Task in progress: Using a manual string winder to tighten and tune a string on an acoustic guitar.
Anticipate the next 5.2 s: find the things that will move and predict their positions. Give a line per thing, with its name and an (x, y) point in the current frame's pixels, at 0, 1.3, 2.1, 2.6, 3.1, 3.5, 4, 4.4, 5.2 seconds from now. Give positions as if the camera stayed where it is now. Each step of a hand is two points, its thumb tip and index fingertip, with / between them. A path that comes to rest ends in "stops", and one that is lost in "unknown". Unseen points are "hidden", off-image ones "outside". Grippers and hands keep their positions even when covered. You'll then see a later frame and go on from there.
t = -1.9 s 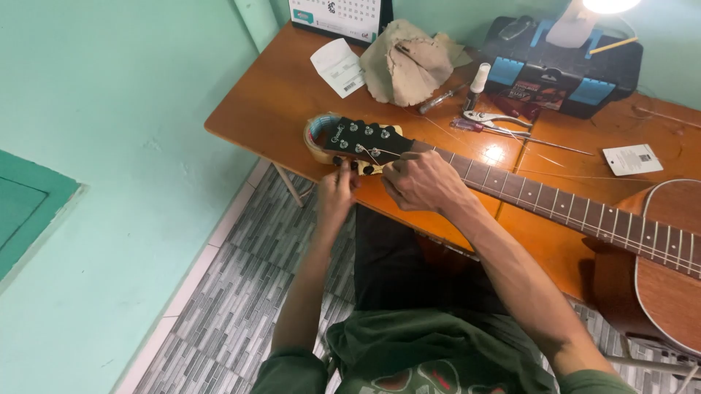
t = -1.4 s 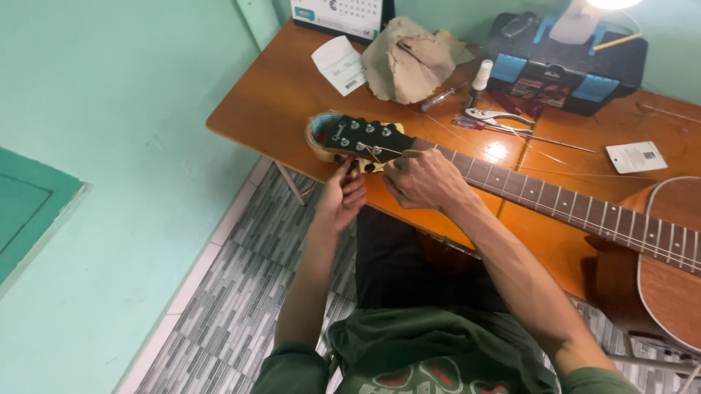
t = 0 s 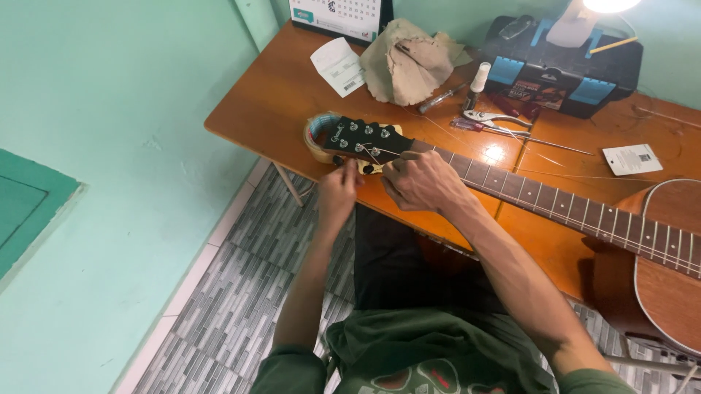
left hand: (352, 163)/(362, 185) (346, 161)/(363, 181) (345, 157)/(356, 174) (357, 168)/(347, 176) (349, 162)/(359, 184) (347, 166)/(351, 177) (358, 164)/(348, 181) (347, 159)/(348, 168) (359, 150)/(363, 149)
right hand: (384, 182)/(406, 186) (383, 188)/(399, 182) (385, 187)/(400, 180) (383, 186)/(397, 177) (384, 187)/(400, 180) (382, 188)/(398, 179) (381, 185)/(397, 179) (378, 183)/(394, 178) (375, 183)/(390, 178)

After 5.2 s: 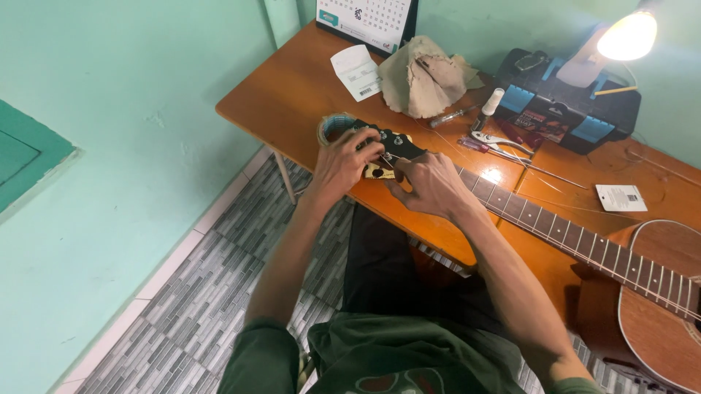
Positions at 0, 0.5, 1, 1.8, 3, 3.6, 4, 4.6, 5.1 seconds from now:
bronze guitar string: (526, 224) (525, 223) (535, 227) (535, 225) (534, 210) (524, 204) stops
left hand: (375, 151)/(379, 151) (377, 149)/(376, 151) (376, 149)/(380, 148) (374, 147)/(381, 150) (359, 164)/(369, 176) (372, 167)/(356, 175) (374, 169)/(363, 185) (371, 167)/(356, 175) (362, 164)/(359, 183)
right hand: (389, 185)/(403, 182) (402, 168)/(407, 167) (418, 165)/(402, 157) (418, 183)/(414, 167) (408, 179)/(413, 171) (406, 175)/(411, 168) stops

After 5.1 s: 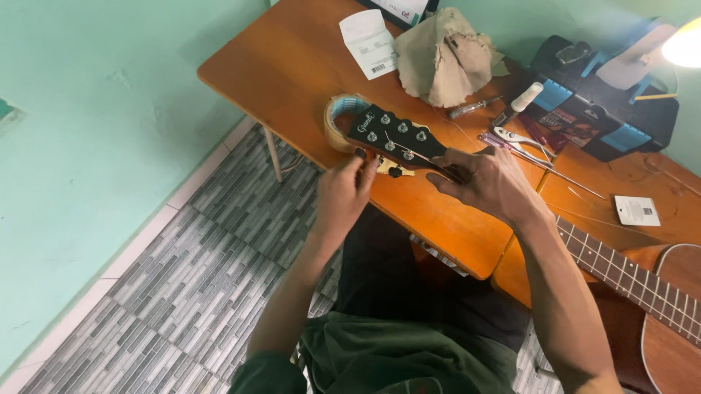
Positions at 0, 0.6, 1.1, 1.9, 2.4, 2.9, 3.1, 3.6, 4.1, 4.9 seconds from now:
bronze guitar string: (564, 233) (565, 237) (564, 237) (564, 237) (563, 237) (568, 243) (536, 228) (547, 234) (547, 231) (565, 249)
left hand: (377, 164)/(371, 182) (374, 164)/(383, 185) (369, 166)/(372, 174) (389, 170)/(367, 175) (381, 163)/(370, 183) (373, 156)/(383, 174) (378, 163)/(377, 183) (375, 156)/(388, 174) (380, 159)/(374, 179) (386, 169)/(379, 187)
right hand: (431, 180)/(440, 172) (431, 183)/(441, 172) (431, 181)/(438, 169) (430, 183)/(438, 169) (428, 182)/(435, 170) (429, 188)/(438, 170) (447, 203)/(444, 178) (463, 216)/(467, 193) (464, 218)/(468, 193) (416, 191)/(422, 150)

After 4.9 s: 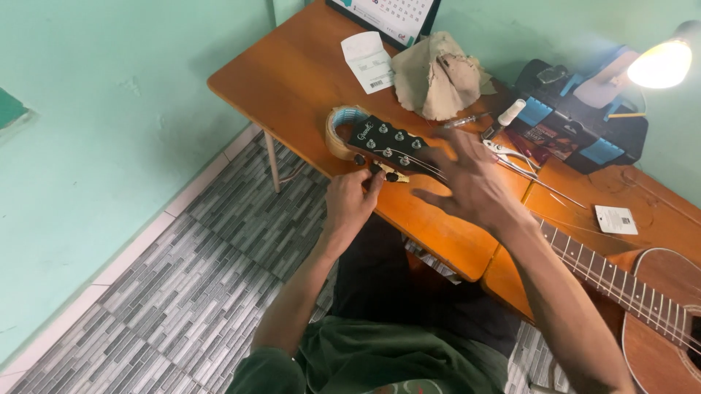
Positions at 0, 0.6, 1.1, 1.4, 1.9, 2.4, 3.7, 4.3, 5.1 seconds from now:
bronze guitar string: (548, 244) (545, 239) (545, 240) (545, 240) (546, 239) (546, 239) (547, 248) (526, 243) (526, 243)
left hand: (383, 173)/(376, 190) (382, 170)/(374, 172) (382, 172)/(376, 166) (372, 163)/(374, 173) (381, 173)/(370, 174) (380, 171)/(369, 167) (379, 178)/(376, 168) (381, 175)/(373, 169) (394, 198)/(395, 197)
right hand: (411, 192)/(417, 154) (423, 177)/(401, 155) (423, 178)/(403, 156) (423, 178)/(404, 157) (423, 178)/(402, 157) (423, 178)/(404, 155) (458, 226)/(459, 173) (503, 309)/(526, 249) outside

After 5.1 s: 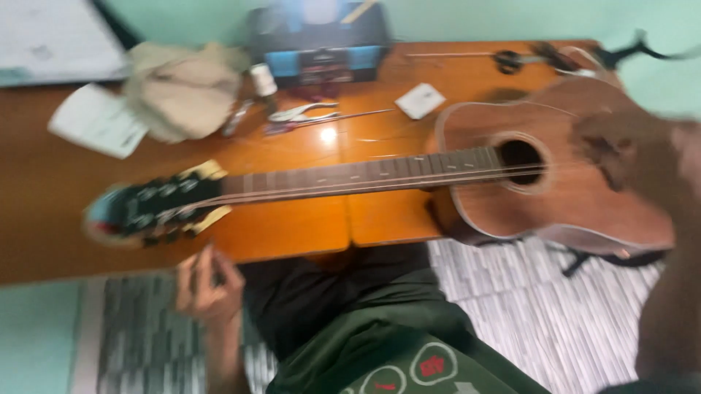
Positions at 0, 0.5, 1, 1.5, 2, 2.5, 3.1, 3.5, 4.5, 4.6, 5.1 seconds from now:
red string winder: (312, 92) (312, 92) (312, 92) (312, 92) (312, 92) (312, 92) (312, 92) (312, 92) (328, 99) (330, 90) (344, 60)
loose guitar string: hidden hidden hidden (348, 147) (399, 136) (289, 145) (340, 172) (306, 235) (310, 246) (313, 246) (315, 252)
left hand: (208, 253)/(211, 250) (222, 243)/(222, 241) (209, 245)/(211, 239) (221, 242)/(223, 235) (227, 243)/(226, 235) (205, 247)/(210, 245) (135, 267)/(125, 248) (129, 259)/(143, 247) (130, 260)/(146, 250) (133, 259)/(149, 249) (143, 259)/(152, 254)
right hand: (582, 150)/(569, 136) (609, 138)/(617, 126) (602, 137)/(601, 135) (617, 147)/(619, 134) (478, 110)/(474, 112) (133, 161)/(157, 168) (146, 254)/(138, 242) (146, 252)/(146, 231) (344, 104)/(336, 96) (338, 87)/(333, 89) (322, 30)/(348, 49)

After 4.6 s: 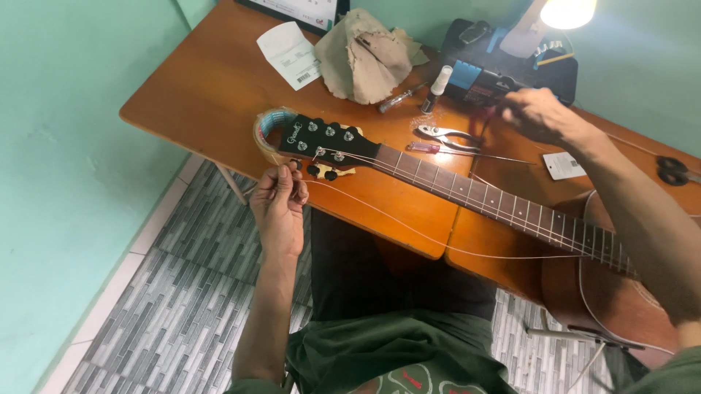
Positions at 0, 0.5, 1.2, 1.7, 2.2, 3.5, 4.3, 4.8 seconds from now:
red string winder: (490, 114) (531, 95) (528, 49) (450, 123) (431, 124) (438, 34) (308, 180) (245, 181)
loose guitar string: (433, 240) (433, 246) (436, 251) (431, 251) (432, 256) (417, 267) (426, 267) (429, 227)
left hand: (283, 168)/(295, 167) (290, 173)/(297, 172) (294, 173)/(302, 173) (296, 172)/(303, 176) (301, 174)/(308, 176) (313, 184)/(320, 187) (303, 194)/(311, 197) (253, 184)/(239, 187)
right hand: (502, 116)/(495, 114) (536, 61)/(541, 87) (533, 34)/(544, 30) (463, 118)/(458, 87) (453, 110)/(454, 107) (441, 60)/(439, 58) (346, 221)/(332, 226) (519, 265)/(497, 259)

